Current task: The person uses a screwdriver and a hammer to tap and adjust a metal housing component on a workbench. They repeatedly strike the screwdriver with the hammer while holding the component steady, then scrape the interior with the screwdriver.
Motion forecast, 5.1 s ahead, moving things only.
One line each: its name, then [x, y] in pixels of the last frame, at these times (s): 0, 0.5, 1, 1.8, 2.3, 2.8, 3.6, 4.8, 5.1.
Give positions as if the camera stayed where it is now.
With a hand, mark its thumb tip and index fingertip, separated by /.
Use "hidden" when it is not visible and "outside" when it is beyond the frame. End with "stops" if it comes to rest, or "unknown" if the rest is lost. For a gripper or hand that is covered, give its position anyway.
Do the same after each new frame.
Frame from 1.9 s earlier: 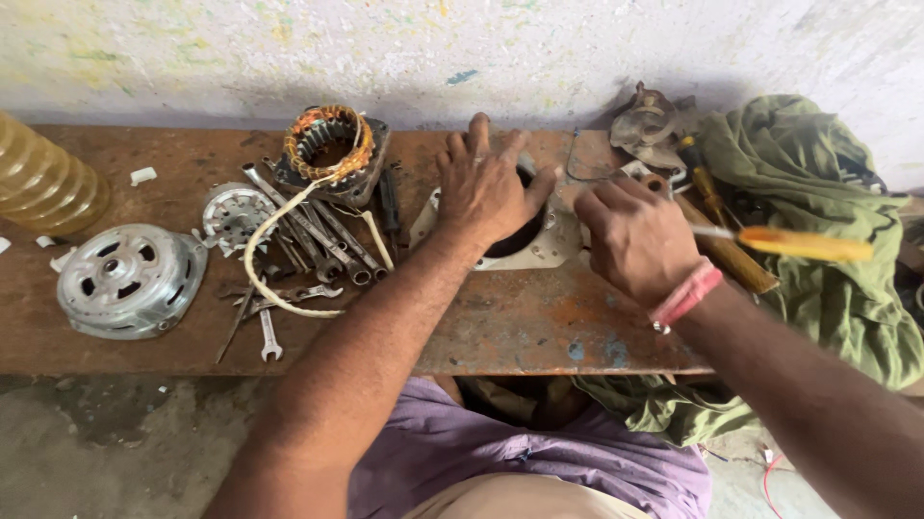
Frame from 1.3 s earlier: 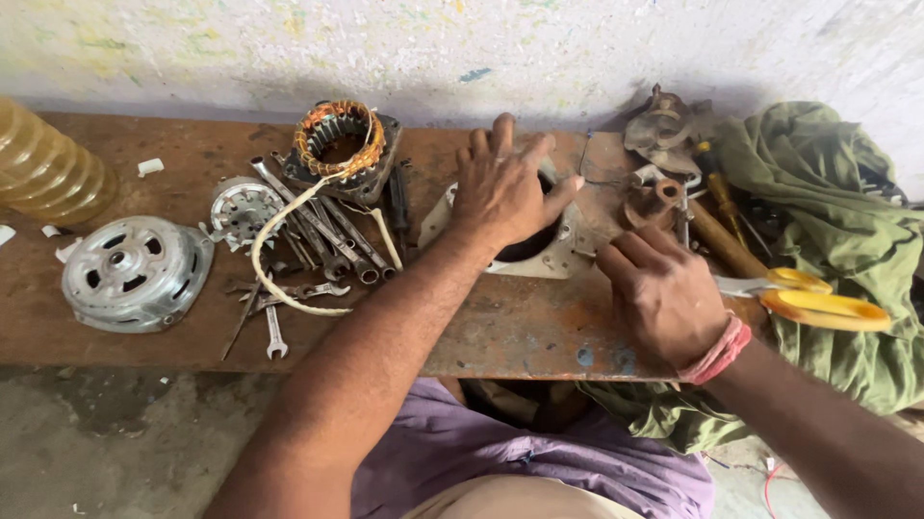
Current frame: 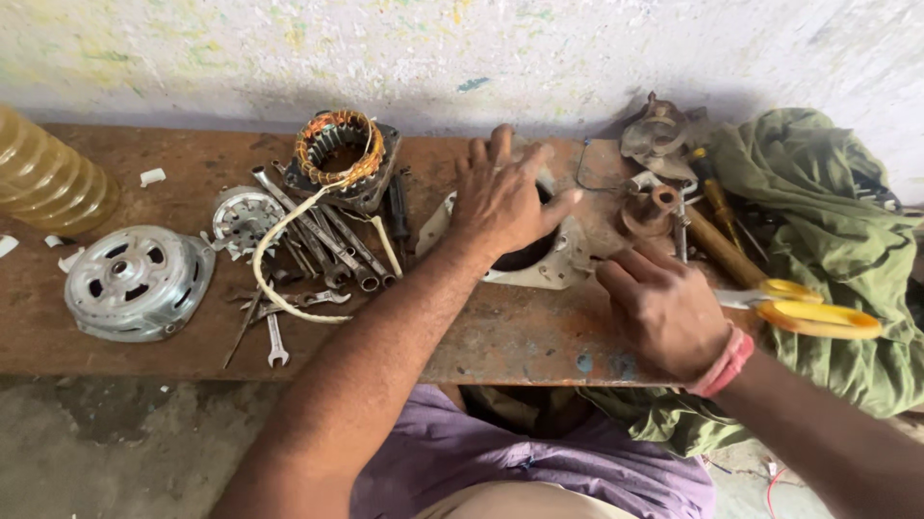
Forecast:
yellow-handled scissors: [739, 300] [741, 300] [740, 285] [743, 290] [736, 287] [731, 267] [746, 286] [728, 308] [728, 296]
left hand: [574, 199]/[540, 146] [574, 206]/[542, 155] [575, 203]/[546, 156] [572, 206]/[548, 157] [572, 204]/[550, 161] [573, 203]/[552, 160] [568, 193]/[541, 149] [557, 181]/[516, 153] [551, 184]/[514, 158]
right hand: [611, 280]/[603, 269] [615, 285]/[613, 283] [620, 265]/[606, 258] [612, 270]/[605, 267] [607, 260]/[593, 247] [604, 264]/[610, 262] [629, 286]/[621, 283] [611, 265]/[599, 243] [622, 260]/[600, 214]

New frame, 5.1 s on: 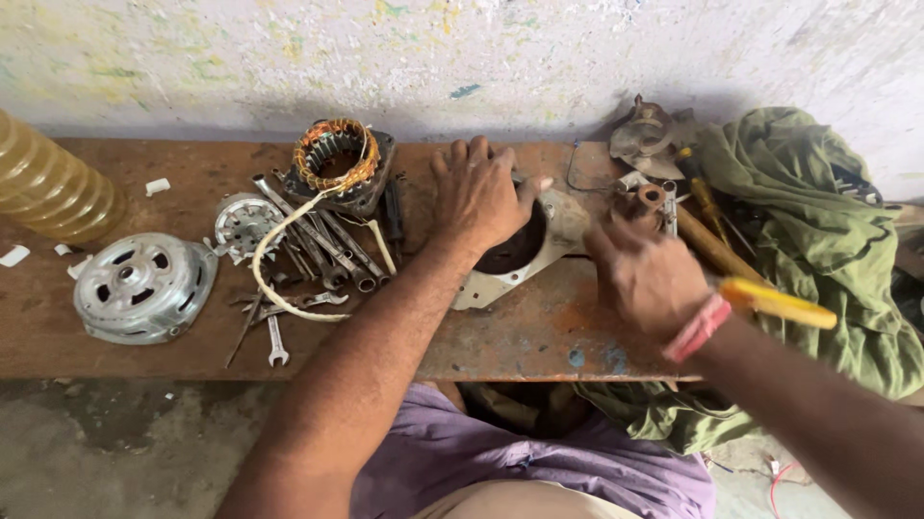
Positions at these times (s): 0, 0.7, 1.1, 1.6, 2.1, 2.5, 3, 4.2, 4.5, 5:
grey metal motor housing: [511, 248] [515, 238] [517, 237] [513, 232] [503, 229] stops
yellow-handled scissors: [719, 288] [714, 324] [656, 300] stops
yellow and black screwdriver: [700, 192] [700, 192] [700, 192] [703, 153] [757, 107] [653, 148] [654, 150] [612, 153] [609, 165] [640, 152]
left hand: [543, 184]/[507, 160] [532, 166]/[493, 159] [530, 175]/[490, 154] [570, 240]/[562, 183] [576, 267]/[560, 189] [575, 268]/[559, 188] [577, 269]/[558, 190] [567, 269]/[557, 190] [565, 270]/[558, 183] [563, 276]/[561, 185]
right hand: [613, 255]/[590, 212] [605, 327]/[588, 291] [687, 163]/[689, 165] [707, 167]/[724, 130] [758, 130]/[798, 90] [698, 130]/[734, 89] [682, 133]/[733, 96] [701, 79]/[643, 135] [720, 79]/[661, 149] [734, 74]/[705, 97]

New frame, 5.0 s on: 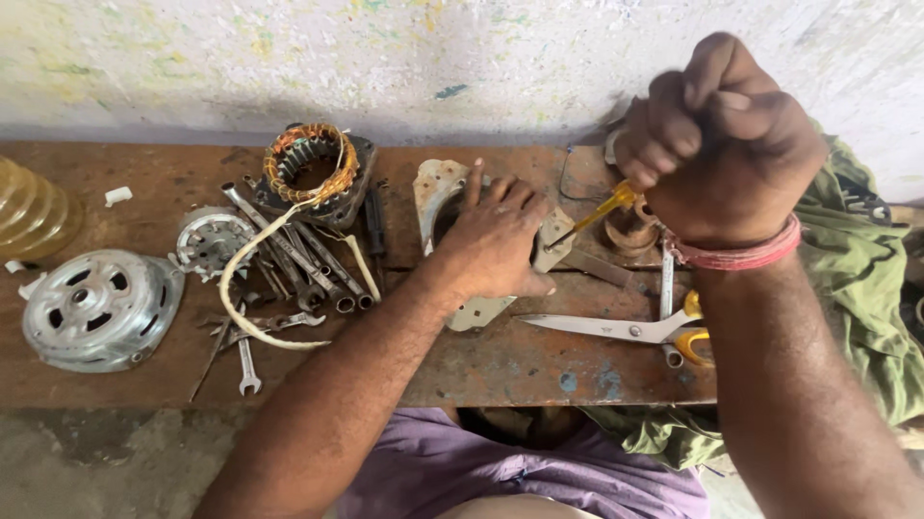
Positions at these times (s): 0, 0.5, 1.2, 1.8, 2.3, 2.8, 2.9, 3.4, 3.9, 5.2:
yellow-handled scissors: [647, 330] [647, 330] [647, 330] [647, 330] [647, 330] [652, 333] [654, 331] [708, 298] [706, 277] [720, 271]
yellow and black screwdriver: [627, 193] [604, 185] [618, 192] [733, 205] [803, 240] [729, 273] stops
left hand: [548, 295]/[545, 197] [540, 297]/[542, 191] [540, 303]/[552, 187] [542, 293]/[549, 185] [536, 288]/[550, 178] [543, 300]/[559, 170] [553, 296]/[558, 170] [514, 191]/[488, 163] [524, 201]/[502, 179] [523, 204]/[505, 183]
right hand: [734, 91]/[700, 115] [721, 71]/[673, 122] [719, 84]/[686, 146] [793, 159]/[778, 176] [824, 267]/[842, 272] [598, 349]/[594, 326] [607, 352]/[593, 317] [639, 273]/[616, 241] [600, 254]/[583, 237] [606, 251]/[579, 221]

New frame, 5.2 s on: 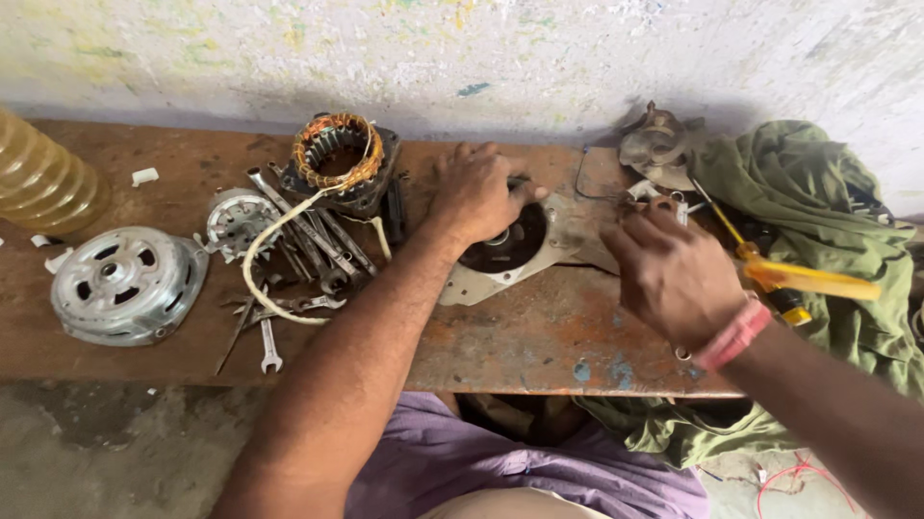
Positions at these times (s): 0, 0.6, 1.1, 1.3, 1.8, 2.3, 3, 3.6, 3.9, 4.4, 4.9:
yellow-handled scissors: [742, 265] [736, 249] [752, 248] [749, 244] [736, 231] [734, 223] [771, 256] [734, 226] [787, 282] [766, 301] [733, 296]
left hand: [548, 198]/[530, 178] [549, 200]/[530, 181] [546, 202]/[529, 184] [549, 202]/[532, 187] [549, 203]/[532, 187] [548, 201]/[531, 185] [547, 202]/[531, 182] [546, 202]/[530, 185] [544, 200]/[525, 180] [527, 178]/[501, 157] [549, 189]/[528, 180]
right hand: [629, 245]/[604, 216] [628, 236]/[613, 210] [621, 246]/[604, 203] [620, 244]/[616, 215] [631, 223]/[618, 215] [624, 225]/[604, 194] [639, 238]/[617, 219] [613, 217]/[607, 202] [653, 263]/[625, 237] [659, 261]/[637, 243] [623, 261]/[610, 254]

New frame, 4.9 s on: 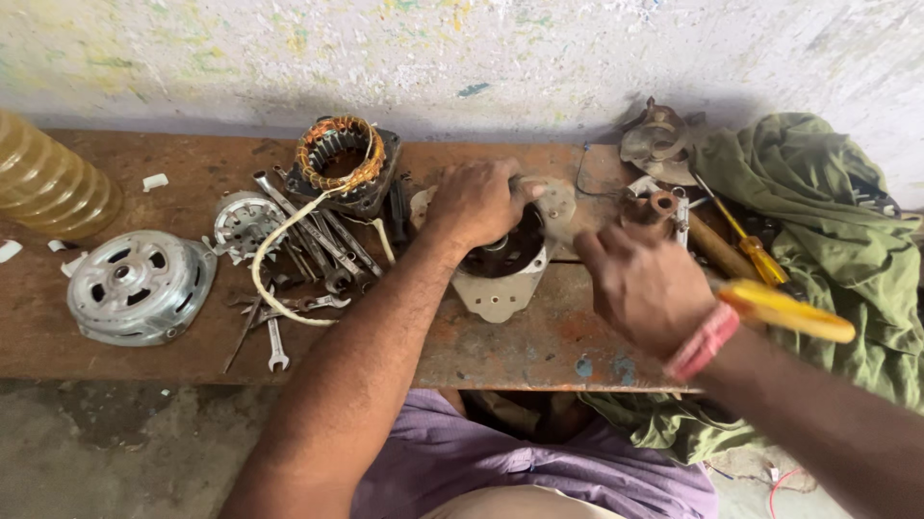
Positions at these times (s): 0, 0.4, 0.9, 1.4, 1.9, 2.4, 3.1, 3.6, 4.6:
yellow-handled scissors: [719, 288] [714, 283] [707, 289] [709, 280] [714, 296] [706, 296] [709, 296] [716, 295] [710, 272]
left hand: [539, 188]/[519, 181] [541, 192]/[520, 176] [540, 193]/[518, 181] [532, 199]/[520, 180] [538, 195]/[518, 186] [531, 187]/[506, 178] [509, 163]/[463, 164] [519, 164]/[469, 172] [522, 164]/[473, 174]
right hand: [613, 257]/[600, 251] [605, 250]/[573, 230] [595, 258]/[584, 251] [603, 258]/[580, 246] [607, 255]/[571, 238] [614, 239]/[619, 259] [609, 256]/[608, 248] [604, 271]/[576, 250] [602, 252]/[583, 257]

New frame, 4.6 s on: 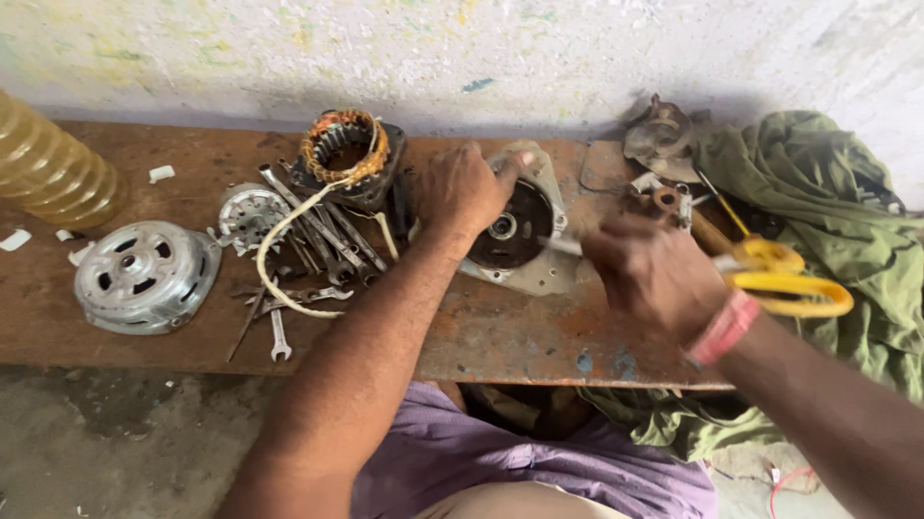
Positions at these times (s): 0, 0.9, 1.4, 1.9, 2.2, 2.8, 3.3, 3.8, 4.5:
yellow-handled scissors: [722, 267] [729, 285] [721, 276] [740, 298] [728, 291] [706, 323] [706, 298] [713, 299] [721, 292]
left hand: [531, 156]/[480, 166] [529, 158]/[478, 164] [530, 158]/[480, 165] [503, 154]/[457, 145] [533, 172]/[531, 122] [548, 181]/[514, 151] stops
right hand: [611, 245]/[591, 251] [604, 273]/[603, 275] [603, 246]/[589, 258] [620, 267]/[622, 264] [607, 255]/[613, 251] [596, 269]/[582, 255] [602, 263]/[594, 253] [605, 270]/[602, 254] [615, 253]/[612, 248]

